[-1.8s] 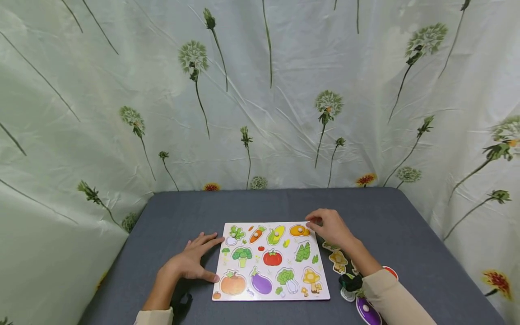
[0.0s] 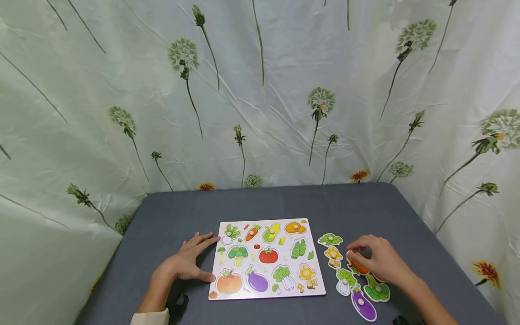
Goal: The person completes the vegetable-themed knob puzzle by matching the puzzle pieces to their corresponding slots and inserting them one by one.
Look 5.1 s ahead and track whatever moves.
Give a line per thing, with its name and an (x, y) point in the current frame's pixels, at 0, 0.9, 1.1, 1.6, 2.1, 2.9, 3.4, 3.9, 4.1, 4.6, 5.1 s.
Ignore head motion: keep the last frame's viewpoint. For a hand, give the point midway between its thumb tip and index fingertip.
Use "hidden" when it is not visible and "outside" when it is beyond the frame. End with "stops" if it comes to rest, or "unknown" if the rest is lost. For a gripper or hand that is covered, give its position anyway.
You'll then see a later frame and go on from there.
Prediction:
broccoli puzzle piece: (376, 290) (376, 290) (376, 290) (376, 290) (374, 285) (371, 279) (365, 266) (351, 244) (335, 236) (300, 230) (266, 239)
right hand: (346, 256) (367, 288) (368, 290) (374, 293) (374, 287) (369, 282) (364, 268) (351, 246) (336, 239) (299, 232) (262, 240)

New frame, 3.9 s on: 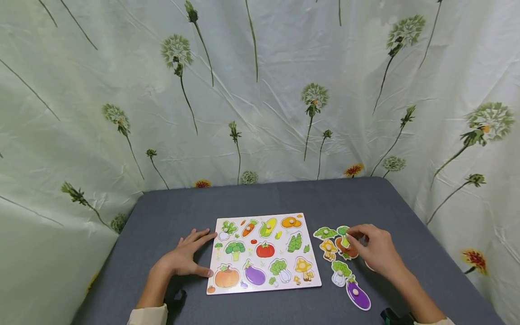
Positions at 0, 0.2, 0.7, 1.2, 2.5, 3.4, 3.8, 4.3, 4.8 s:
broccoli puzzle piece: (345, 237) (330, 230) (296, 225) (262, 234) (234, 250) stops
right hand: (346, 239) (331, 233) (294, 226) (259, 235) (229, 252) (244, 240) (255, 237) (284, 231) (314, 231)

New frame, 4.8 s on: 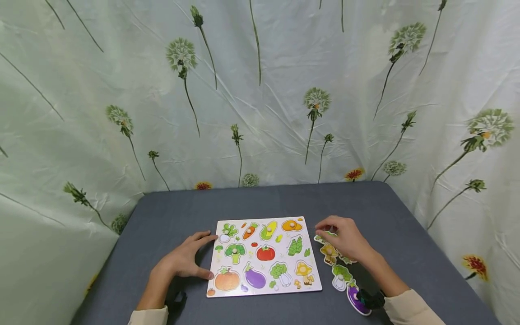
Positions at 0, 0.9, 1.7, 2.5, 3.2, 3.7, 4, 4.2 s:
red tomato puzzle piece: (375, 265) (375, 265) (375, 266) (375, 259) (353, 246) (339, 238) (331, 238) (322, 238)
right hand: (315, 234) (365, 249) (374, 268) (375, 261) (353, 248) (339, 241) (330, 241) (321, 240)

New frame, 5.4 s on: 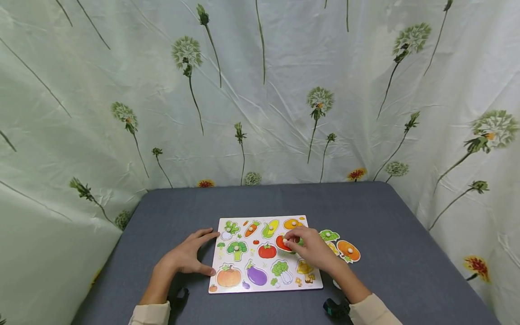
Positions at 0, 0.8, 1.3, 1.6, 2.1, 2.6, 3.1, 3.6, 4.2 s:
red tomato puzzle piece: (285, 243) (267, 248) stops
right hand: (281, 245) (265, 250) (264, 252) (263, 252) (263, 252) (276, 242) (290, 238) (306, 237) (321, 235)

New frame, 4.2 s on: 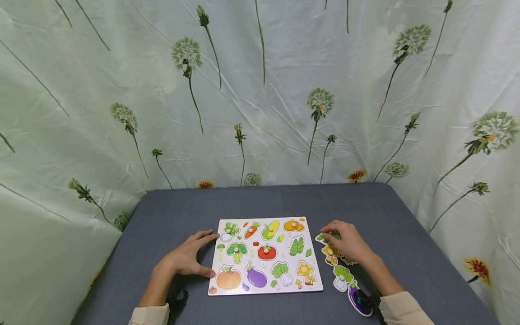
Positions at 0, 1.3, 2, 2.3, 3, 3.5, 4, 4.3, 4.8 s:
green pea pod puzzle piece: (324, 238) (326, 238) (329, 233) (331, 232) (327, 232) (319, 231) (311, 235) (301, 242) (297, 246)
right hand: (321, 236) (326, 238) (330, 234) (331, 234) (327, 235) (319, 235) (309, 239) (301, 244) (296, 250)

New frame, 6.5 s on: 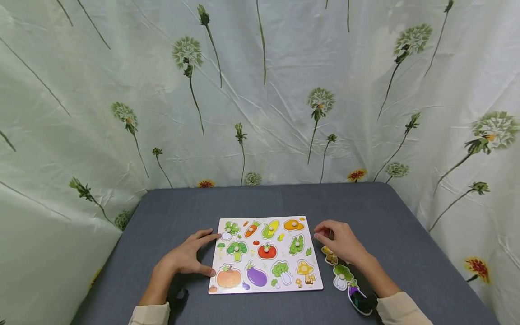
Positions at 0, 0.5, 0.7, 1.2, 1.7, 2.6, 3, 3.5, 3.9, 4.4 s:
orange pumpkin puzzle piece: (349, 253) (349, 253) (349, 253) (349, 253) (348, 252) (349, 251) (348, 242) (337, 237) (322, 234) (297, 237)
right hand: (314, 237) (333, 240) (339, 242) (344, 250) (347, 254) (348, 253) (346, 246) (334, 238) (319, 236) (294, 240)

